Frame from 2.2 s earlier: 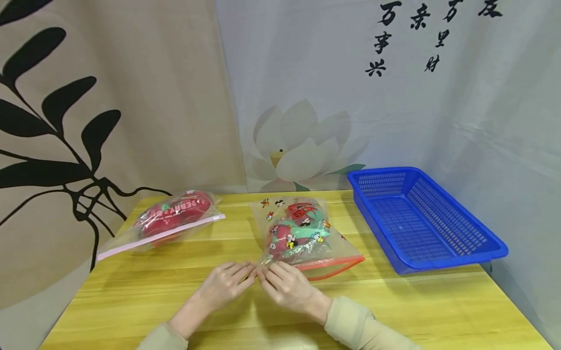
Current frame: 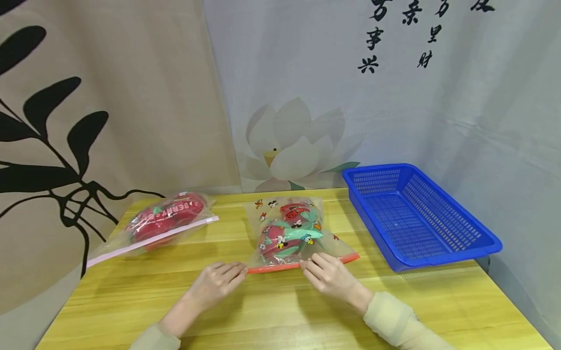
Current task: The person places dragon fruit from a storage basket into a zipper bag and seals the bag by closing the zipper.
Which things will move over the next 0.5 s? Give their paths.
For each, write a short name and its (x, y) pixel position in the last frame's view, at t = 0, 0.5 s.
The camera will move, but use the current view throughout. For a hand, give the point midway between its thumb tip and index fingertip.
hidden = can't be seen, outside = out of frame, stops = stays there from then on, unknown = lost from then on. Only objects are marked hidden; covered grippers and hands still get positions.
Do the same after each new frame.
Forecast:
right hand: (298, 265) (320, 262)

